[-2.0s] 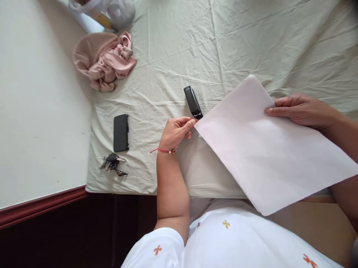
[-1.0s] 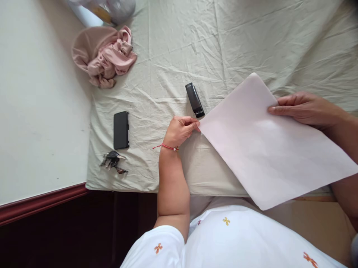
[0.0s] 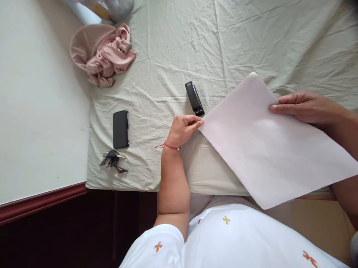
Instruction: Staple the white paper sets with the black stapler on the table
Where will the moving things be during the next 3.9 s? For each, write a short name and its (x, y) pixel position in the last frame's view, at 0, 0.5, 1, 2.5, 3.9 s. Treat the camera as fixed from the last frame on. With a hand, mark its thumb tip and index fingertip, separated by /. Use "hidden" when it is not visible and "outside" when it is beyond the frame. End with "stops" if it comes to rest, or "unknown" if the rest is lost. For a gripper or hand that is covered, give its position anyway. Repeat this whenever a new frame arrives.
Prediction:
stack of white paper: (270, 141) (271, 138) (263, 133) (270, 141) (248, 123)
black stapler: (195, 99) (195, 99) (195, 99) (192, 96) (189, 90)
left hand: (205, 122)/(205, 123) (204, 122)/(207, 127) (203, 116)/(201, 122) (199, 108)/(199, 97) (174, 102)/(190, 106)
right hand: (266, 111)/(263, 114) (268, 108)/(261, 108) (270, 106)/(262, 104) (265, 105)/(264, 107) (272, 102)/(267, 102)

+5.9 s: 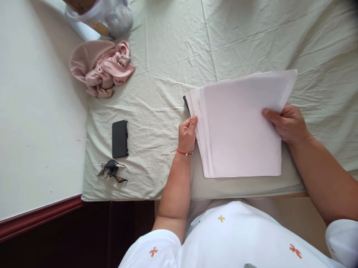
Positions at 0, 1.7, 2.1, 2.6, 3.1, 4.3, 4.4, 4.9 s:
stack of white paper: (241, 127) (238, 129) (238, 130) (228, 112) (205, 75) (253, 92) (252, 89) (252, 96)
left hand: (197, 115)/(202, 123) (206, 120)/(204, 128) (216, 125)/(215, 123) (199, 115)/(198, 113) (177, 110)/(188, 105) (207, 131)/(203, 125) (208, 130)/(203, 123) (207, 134)/(200, 124)
right hand: (262, 111)/(262, 110) (265, 108)/(263, 103) (265, 108)/(260, 107) (263, 117)/(257, 118) (284, 137)/(258, 123) (278, 125)/(286, 102) (271, 124)/(279, 105) (274, 125)/(285, 116)

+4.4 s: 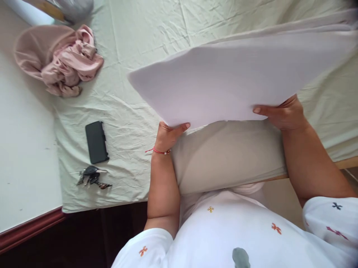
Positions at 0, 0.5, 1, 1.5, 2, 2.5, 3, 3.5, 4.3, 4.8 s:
stack of white paper: (229, 78) (230, 85) (234, 92) (226, 85) (234, 106) (228, 85) (224, 85) (254, 138) (235, 134) (236, 136)
left hand: (190, 125)/(185, 118) (189, 129)/(182, 118) (190, 132)/(183, 122) (191, 132)/(185, 126) (187, 125)/(182, 120) (188, 126)/(183, 119) (188, 122)/(185, 116) (194, 140)/(193, 142) (189, 123)/(187, 128) (178, 110)/(180, 118)
right hand: (251, 114)/(257, 93) (253, 114)/(264, 104) (252, 115)/(258, 98) (246, 120)/(251, 98) (253, 114)/(250, 107) (244, 117)/(248, 102) (243, 117)/(246, 102) (296, 77)/(250, 96) (246, 117)/(238, 118) (245, 115)/(239, 117)

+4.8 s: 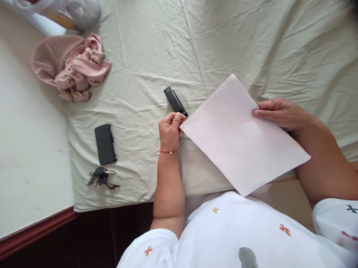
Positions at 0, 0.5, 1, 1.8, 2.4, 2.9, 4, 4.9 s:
stack of white paper: (242, 136) (243, 138) (248, 148) (252, 147) (259, 147) (258, 144) (260, 142) (258, 145)
black stapler: (176, 102) (176, 102) (184, 102) (189, 103) stops
left hand: (183, 111)/(185, 120) (173, 109)/(169, 102) (187, 111)/(186, 104) (184, 112)/(181, 105) (186, 112)/(185, 105) (194, 115)/(193, 106) (197, 116)/(196, 110) (195, 113)/(186, 107)
right hand: (250, 115)/(244, 117) (249, 114)/(245, 116) (249, 119)/(244, 122) (256, 118)/(252, 119) (261, 115)/(258, 117) (261, 116)/(256, 117) (262, 116)/(257, 117) (264, 119)/(257, 116)

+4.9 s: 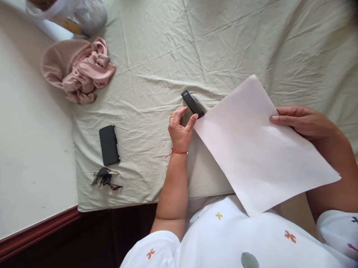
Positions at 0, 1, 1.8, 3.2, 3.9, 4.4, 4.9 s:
stack of white paper: (262, 147) (232, 126) (235, 125) (233, 126) stops
left hand: (197, 115)/(189, 108) (204, 121)/(201, 129) (190, 114)/(190, 121) (182, 110)/(188, 116) (190, 112)/(187, 124) (192, 114)/(192, 118) (192, 114)/(193, 116)
right hand: (268, 122)/(261, 118) (255, 116)/(254, 117) (258, 111)/(255, 108) (260, 110)/(256, 103) stops

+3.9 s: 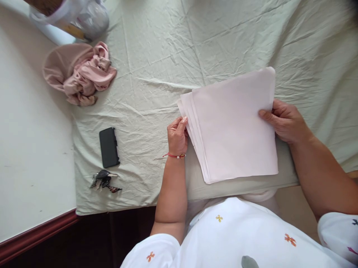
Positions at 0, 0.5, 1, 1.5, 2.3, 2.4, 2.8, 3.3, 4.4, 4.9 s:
stack of white paper: (233, 128) (232, 128) (232, 129) (231, 131) (228, 133) (229, 133) (229, 132) (209, 116) (206, 69) (250, 102)
left hand: (190, 115)/(187, 126) (193, 117)/(192, 120) (192, 117)/(193, 118) (196, 120)/(196, 120) (200, 120)/(200, 125) (201, 120)/(201, 124) (201, 120)/(201, 125) (179, 114)/(180, 109) (178, 119)/(183, 115) (190, 129)/(183, 126)
right hand: (258, 112)/(254, 106) (258, 113)/(254, 107) (258, 114)/(254, 108) (257, 114)/(256, 110) (255, 114)/(255, 113) (256, 113)/(255, 113) (257, 113)/(257, 113) (272, 107)/(261, 97) (266, 117)/(271, 107) (305, 109)/(323, 98)

